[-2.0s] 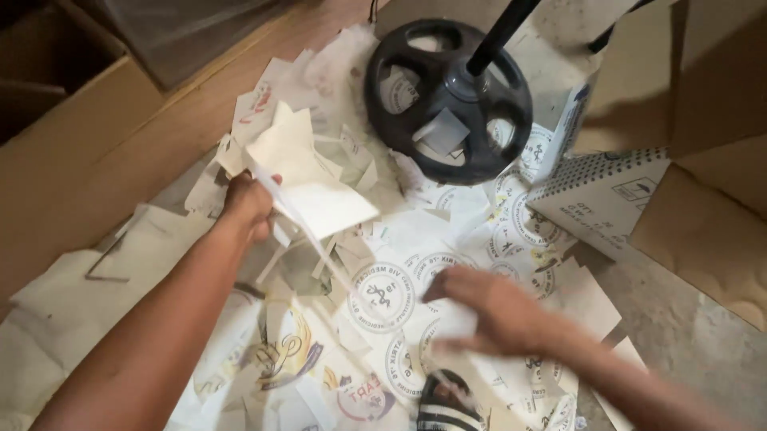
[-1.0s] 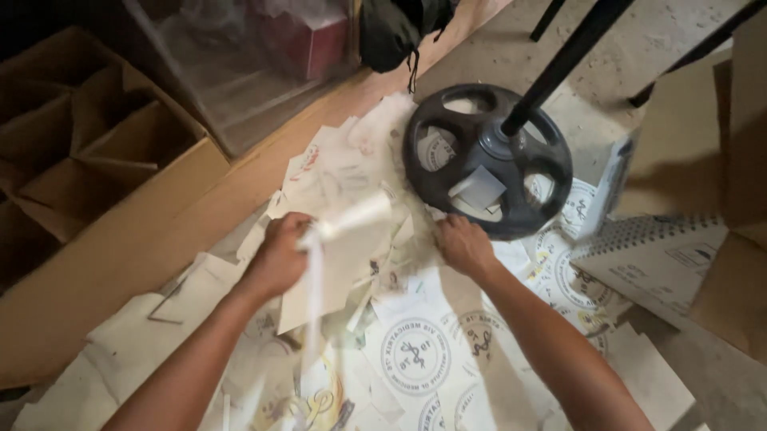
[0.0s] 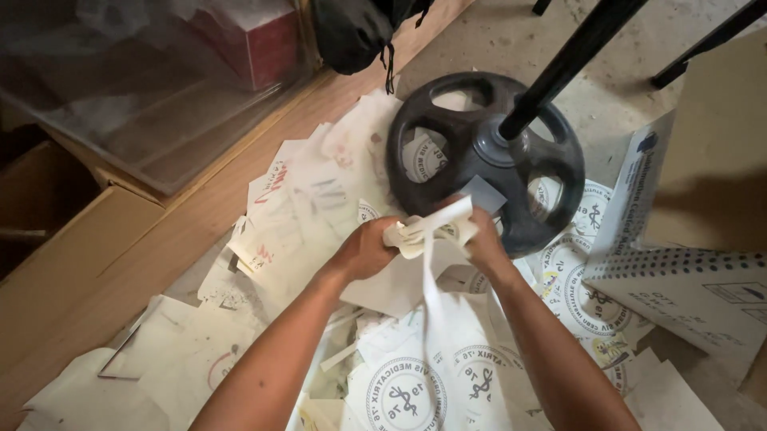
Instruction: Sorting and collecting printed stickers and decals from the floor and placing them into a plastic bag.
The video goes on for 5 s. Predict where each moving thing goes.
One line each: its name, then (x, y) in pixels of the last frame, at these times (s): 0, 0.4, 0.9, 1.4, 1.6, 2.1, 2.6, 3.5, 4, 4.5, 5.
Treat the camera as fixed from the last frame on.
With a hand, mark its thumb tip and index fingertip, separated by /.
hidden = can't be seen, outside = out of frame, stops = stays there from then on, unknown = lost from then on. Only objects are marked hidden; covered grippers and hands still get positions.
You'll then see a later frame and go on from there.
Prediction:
bundle of printed paper sheets and strips: (419, 249) (401, 270) (279, 344) outside (79, 368) (126, 273) (222, 339) (256, 292) (262, 299) (271, 264) (317, 331)
white sheet with round medical seal: (405, 396) (405, 396) (405, 396) (405, 396) (405, 396) (405, 396) (405, 396) (405, 396) (403, 405) (342, 346) (324, 267)
left hand: (407, 250)/(410, 236) (393, 254)/(386, 246) (235, 356)/(249, 346) outside (3, 378)/(18, 354) (163, 286)/(133, 250) (268, 382)/(214, 304) (239, 306)/(207, 267) (247, 317)/(235, 281) (261, 314)/(258, 287) (327, 414)/(330, 321)
right hand: (434, 235)/(433, 215) (447, 246)/(450, 232) (436, 248)/(443, 230) (257, 343)/(233, 266) (217, 358)/(233, 296) (134, 221)/(89, 185) (202, 282)/(181, 236) (434, 421)/(433, 364) (434, 400)/(432, 373) (379, 373)/(365, 347) (331, 299)/(360, 268)

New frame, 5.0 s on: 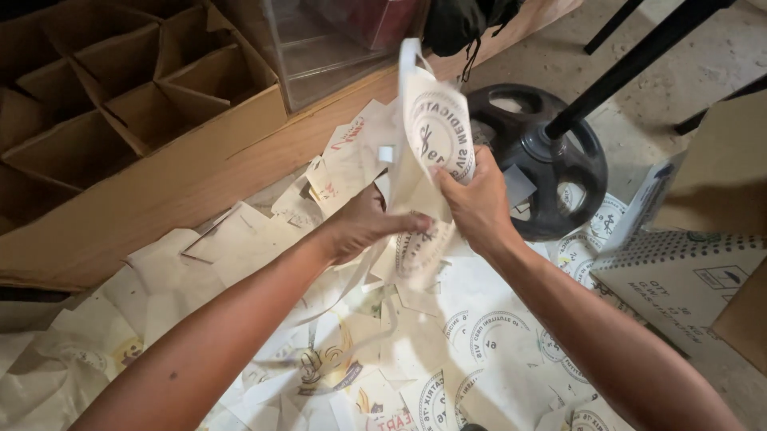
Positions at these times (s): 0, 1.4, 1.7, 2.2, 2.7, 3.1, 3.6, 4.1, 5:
bundle of printed paper sheets and strips: (417, 186) (405, 180) (412, 184) (408, 184) (403, 156) (423, 180) (400, 182) (403, 185) (461, 169)
white sheet with round medical seal: (436, 141) (411, 180) (419, 187) (415, 187) (406, 158) hidden hidden hidden hidden
white sheet with round medical seal: (501, 341) (501, 341) (495, 331) (464, 324) (462, 215) (441, 213) (407, 202) (408, 203) hidden
blank white paper sheet: hidden hidden hidden hidden hidden (498, 366) (498, 366) (490, 379) (496, 181)
left hand: (426, 219)/(427, 182) (385, 192)/(388, 180) (394, 197)/(393, 181) (391, 197)/(389, 180) (397, 192)/(398, 185) (411, 194)/(408, 180) (384, 185)/(377, 177) (387, 187)/(382, 176) (436, 186)/(434, 168)
right hand: (430, 169)/(450, 160) (478, 256)/(474, 248) (480, 329)/(470, 290) (485, 339)/(479, 316) (492, 198)/(487, 201) (466, 189)/(470, 176) (499, 385)/(471, 349) (480, 363)/(486, 361) (500, 181)/(513, 162)

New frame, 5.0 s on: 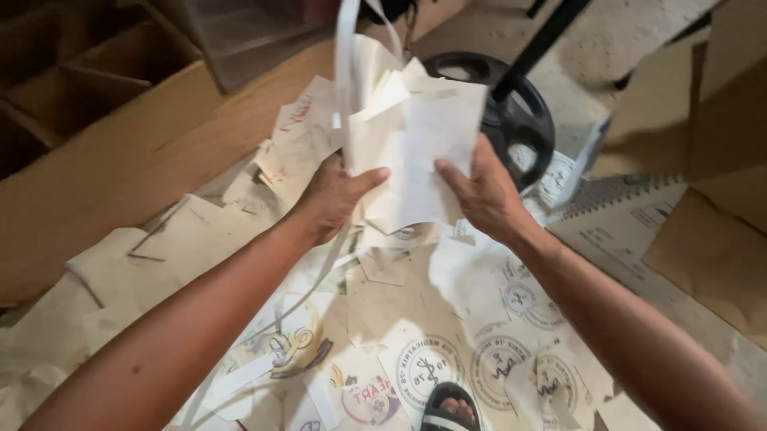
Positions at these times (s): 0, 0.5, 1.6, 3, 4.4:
bundle of printed paper sheets and strips: (407, 150) (472, 246) (531, 291) (496, 304) (470, 262)
blank white paper sheet: (431, 156) (544, 227) hidden hidden hidden
left hand: (385, 169)/(383, 151) (451, 252)/(445, 246) (510, 304)/(504, 302) (481, 324)/(473, 315) (458, 290)/(456, 288)
right hand: (446, 157)/(457, 138) (541, 323)/(547, 307) (552, 299)/(559, 294) (515, 351)/(512, 334) (472, 333)/(477, 289)

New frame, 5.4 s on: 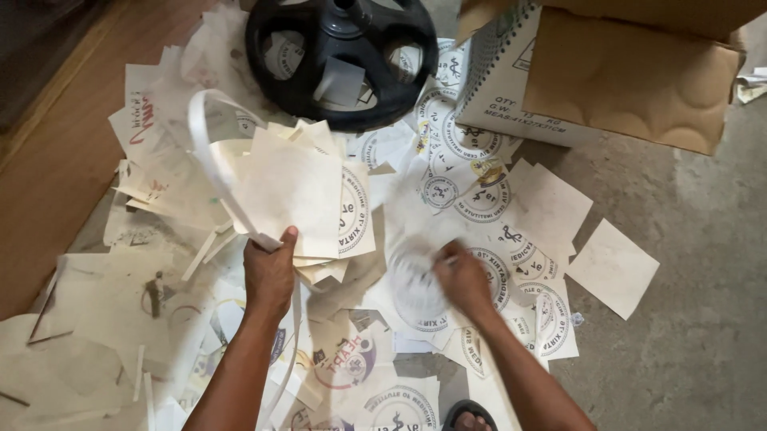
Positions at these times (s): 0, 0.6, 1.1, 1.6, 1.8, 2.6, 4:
bundle of printed paper sheets and strips: (294, 198) (357, 214) (319, 216) (340, 207) (356, 203) (333, 207) (323, 212)
white sheet with round medical seal: (485, 278) (485, 278) (485, 278) (485, 278) (485, 278) (477, 279) (335, 200)
torn white paper with green tape: hidden hidden (482, 167) (384, 181) (351, 203) (342, 207) (304, 184)
left hand: (298, 229)/(289, 229) (347, 244)/(338, 222) (315, 247)/(300, 237) (345, 238)/(331, 222) (342, 234)/(337, 217) (330, 237)/(320, 219) (325, 240)/(319, 221)
right hand: (437, 260)/(440, 257) (361, 285)/(377, 263) (470, 169)/(509, 140) (400, 229)/(397, 207) (363, 283)/(359, 246) (472, 280)/(472, 242) (439, 292)/(458, 253)

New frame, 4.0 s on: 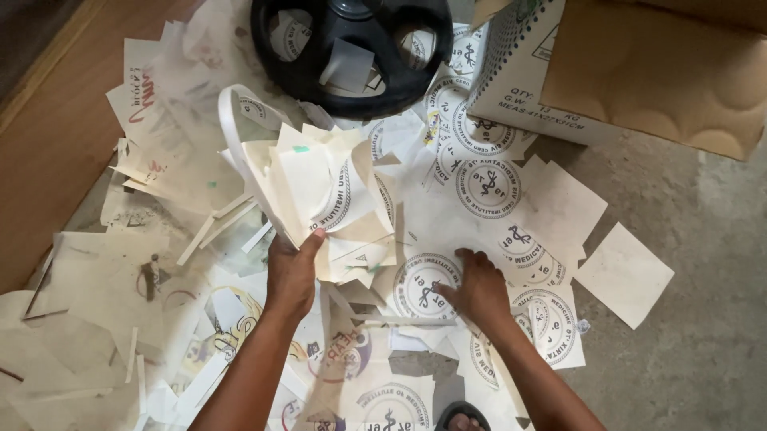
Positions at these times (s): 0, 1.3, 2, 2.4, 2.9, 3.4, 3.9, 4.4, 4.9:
bundle of printed paper sheets and strips: (321, 204) (366, 202) (353, 201) (362, 202) (369, 198) (379, 201) (354, 212) (345, 207) (344, 203)
torn white paper with green tape: (302, 174) (355, 184) hidden hidden hidden hidden hidden hidden hidden
white sheet with round medical seal: (545, 326) (545, 326) (545, 326) (536, 325) (434, 210) (441, 165) (404, 169) (396, 167) (390, 164)
left hand: (322, 233)/(316, 213) (380, 248)/(366, 225) (353, 233)/(343, 213) (369, 238)/(361, 220) (383, 242)/(371, 223) (380, 237)/(376, 219) (339, 228)/(326, 209) (333, 229)/(324, 211) (332, 228)/(322, 208)
right hand: (438, 291)/(460, 253) (378, 288)/(380, 248) (520, 336)/(542, 284) (512, 327)/(522, 293) (428, 226)/(432, 211) (381, 289)/(377, 235) (444, 214)/(453, 194) (472, 216)/(484, 191) (473, 206)/(487, 185)

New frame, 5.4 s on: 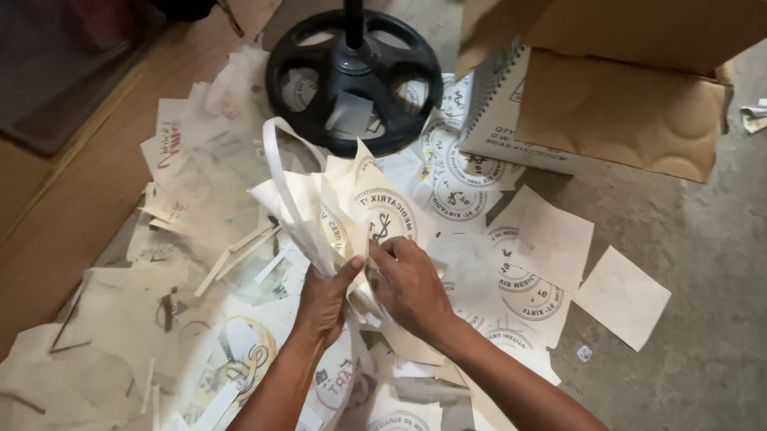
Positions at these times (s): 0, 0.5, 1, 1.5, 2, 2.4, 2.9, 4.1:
bundle of printed paper sheets and strips: (348, 227) (269, 159) (215, 160) (181, 164) (121, 91) (172, 148) (269, 190) (204, 185)
white sheet with round medical seal: (381, 225) (249, 184) (136, 188) (95, 188) (44, 75) (124, 157) (209, 245) hidden
left hand: (359, 258)/(352, 236) (254, 186)/(242, 167) (196, 197)/(212, 160) (191, 185)/(209, 149) (111, 109)/(101, 83) (131, 166)/(186, 147) (225, 217)/(237, 172) (188, 242)/(162, 230)
right hand: (370, 275)/(369, 243) (333, 159)/(339, 115) (247, 147)/(242, 136) (201, 144)/(202, 107) (211, 290)/(209, 225) (288, 245)/(284, 239) (296, 167)/(283, 161) (213, 214)/(215, 175)

